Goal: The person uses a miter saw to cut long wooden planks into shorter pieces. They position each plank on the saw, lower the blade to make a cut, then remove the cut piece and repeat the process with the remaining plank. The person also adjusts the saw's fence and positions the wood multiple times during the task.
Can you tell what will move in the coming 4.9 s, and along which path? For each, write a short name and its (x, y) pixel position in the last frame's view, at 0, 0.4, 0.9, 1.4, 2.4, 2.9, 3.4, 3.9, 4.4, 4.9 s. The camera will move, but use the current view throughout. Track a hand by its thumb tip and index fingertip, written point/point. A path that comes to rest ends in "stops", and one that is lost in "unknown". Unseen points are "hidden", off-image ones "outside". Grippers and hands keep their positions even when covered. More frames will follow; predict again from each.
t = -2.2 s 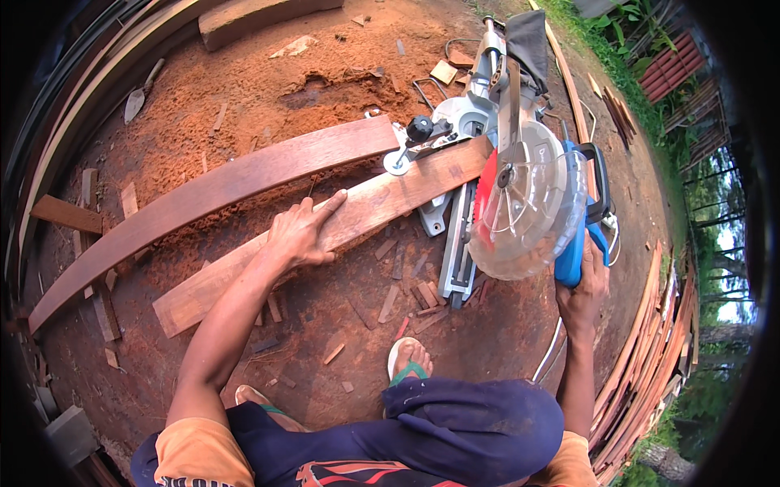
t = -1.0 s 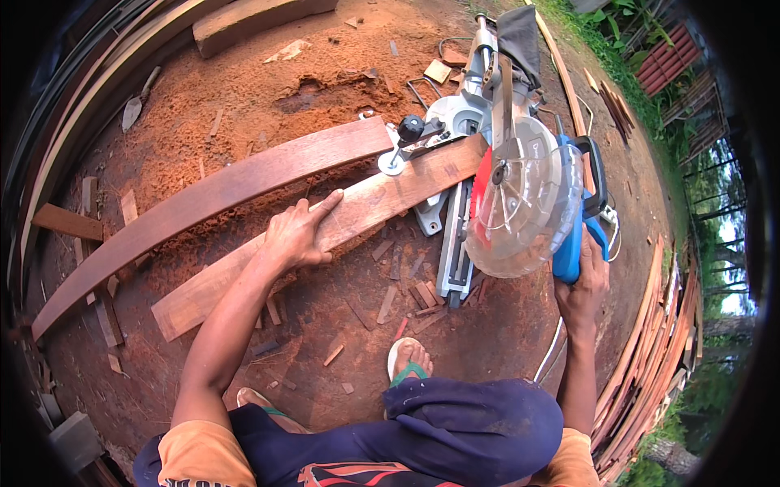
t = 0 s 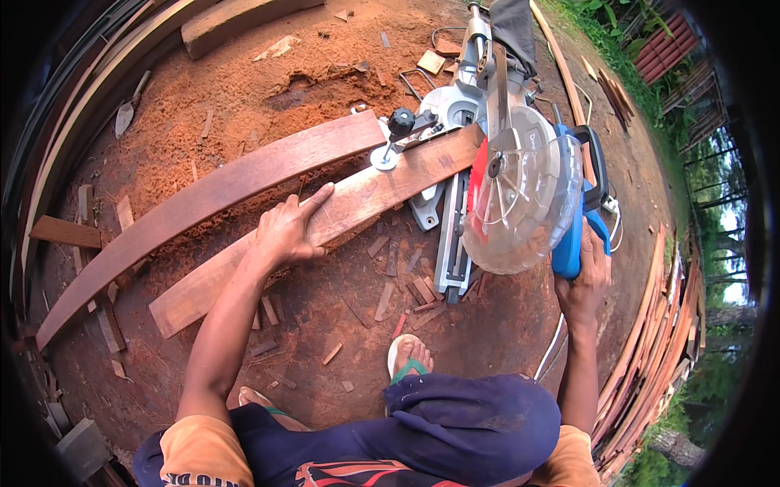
short wooden plank: (325, 218) (324, 216) (325, 216) (324, 214) (334, 232) (296, 289) (257, 322) (277, 319) (285, 318) (285, 318)
miter saw with blue handle: (503, 172) (502, 172) (501, 172) (502, 171) (550, 137) (540, 146) (531, 153) (523, 166) (515, 160) (523, 155)
left hand: (319, 255)/(331, 186) (319, 257)/(330, 186) (321, 255)/(333, 186) (318, 254)/(330, 186) (291, 291)/(303, 224) (230, 338)/(233, 276) (204, 363)/(195, 320) (235, 372)/(213, 338) (397, 314)/(379, 290) (441, 307)/(423, 279)
right hand: (566, 255)/(583, 216) (566, 257)/(581, 217) (561, 260)/(577, 219) (558, 257)/(579, 219) (670, 137)/(673, 86) unknown

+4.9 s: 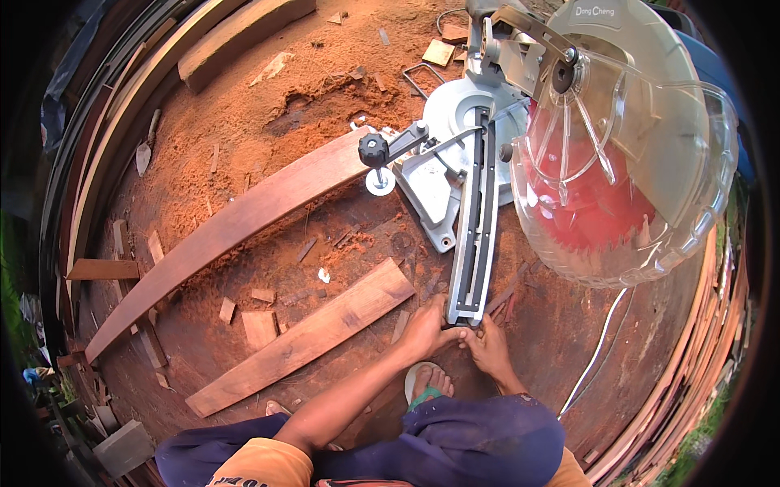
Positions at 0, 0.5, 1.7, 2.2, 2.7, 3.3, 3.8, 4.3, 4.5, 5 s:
miter saw with blue handle: (555, 152) (555, 146) (542, 165) (546, 169) (547, 170) (550, 172) (548, 176) (547, 175) (549, 175) (557, 153)
left hand: (463, 333)/(446, 301) (452, 332)/(434, 307) (444, 335)/(423, 305) (448, 337)/(424, 305) (448, 338)/(428, 302) (446, 337)/(430, 300) (446, 339)/(429, 302) (445, 339)/(430, 301) (446, 339)/(431, 300) (455, 336)/(432, 304)
right hand: (461, 327)/(467, 321) (453, 328)/(458, 316) (439, 331)/(447, 328) (447, 332)/(450, 322) (451, 335)/(453, 323) (450, 335)/(455, 327) (448, 338)/(463, 314) (450, 334)/(452, 325) stops

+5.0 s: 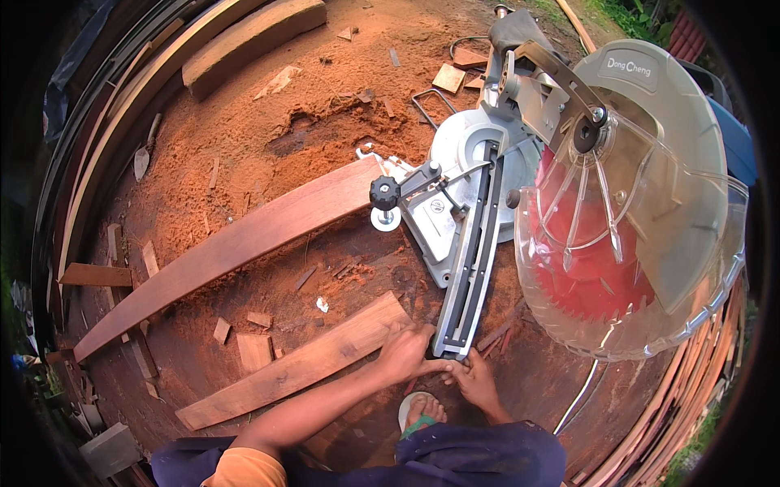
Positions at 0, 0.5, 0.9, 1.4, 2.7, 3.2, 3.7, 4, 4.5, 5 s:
short wooden plank: (299, 369) (297, 369) (295, 370) (304, 373) (296, 359) (297, 362) (296, 364) (301, 363) (333, 362) (345, 292)
miter saw with blue handle: (561, 189) (566, 178) (526, 222) (516, 197) (526, 183) (533, 170) (542, 156) stops
left hand: (450, 367)/(428, 335) (380, 347)/(365, 314) (351, 343)/(335, 313) (367, 344)/(352, 312) (350, 354)/(334, 314) (355, 358)/(335, 317) (321, 394)/(297, 336) (267, 412)/(243, 365) (275, 421)/(260, 375) (335, 342)/(319, 283)

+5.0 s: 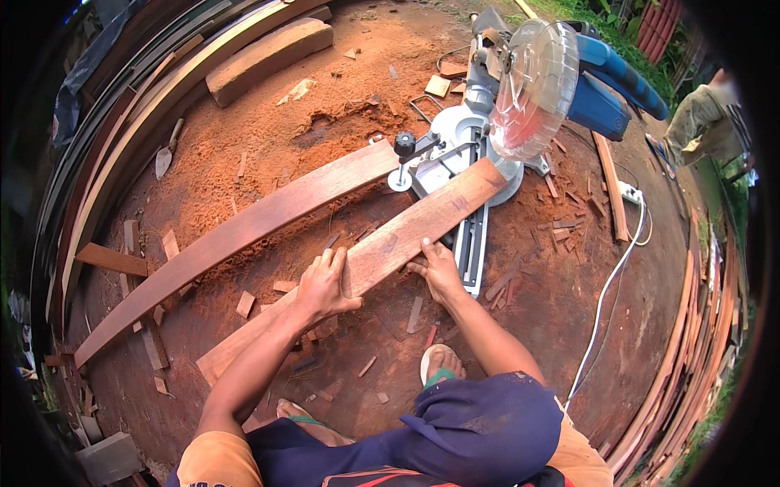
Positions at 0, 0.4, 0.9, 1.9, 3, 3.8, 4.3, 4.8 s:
short wooden plank: (363, 263) (367, 241) (364, 248) (347, 264) (352, 255) (360, 237) stops
hold-down clamp with black knob: (405, 149) (405, 149) (405, 149) (407, 147) (456, 161) (450, 164) stops
left hand: (357, 303)/(343, 248) (365, 276)/(349, 222) (371, 279)/(351, 222) (369, 280)/(350, 221) (364, 273)/(350, 215) (352, 271)/(338, 213) (409, 241)/(405, 183) (414, 233)/(409, 183)
right hand: (425, 237)/(415, 241) (401, 247)/(429, 228) (413, 249)/(435, 227) (392, 152)/(426, 138) (474, 159)/(471, 160) (455, 222)/(471, 186) (460, 223)/(469, 186) (570, 182)/(573, 142)

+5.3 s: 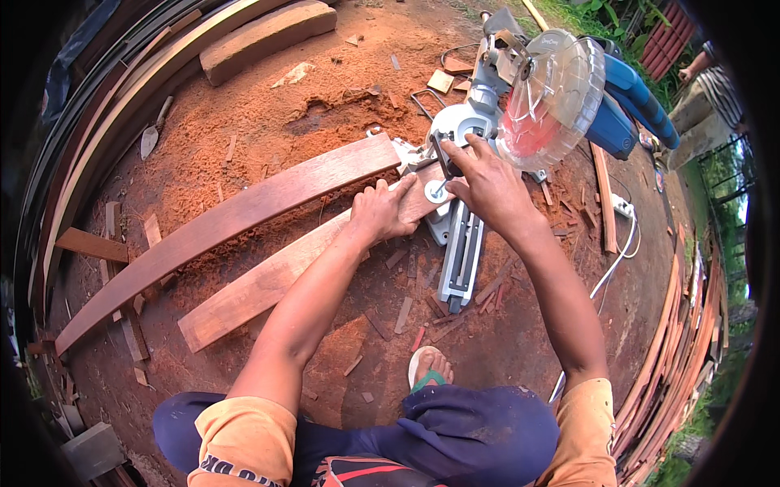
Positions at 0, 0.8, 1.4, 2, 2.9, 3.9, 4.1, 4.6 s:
right hand: (458, 179)/(454, 144) (452, 179)/(462, 146) (458, 214)/(467, 186) (459, 174)/(451, 154) (447, 174)/(459, 154) (444, 168)/(475, 157) (443, 166)/(465, 156) (585, 52)/(607, 19)

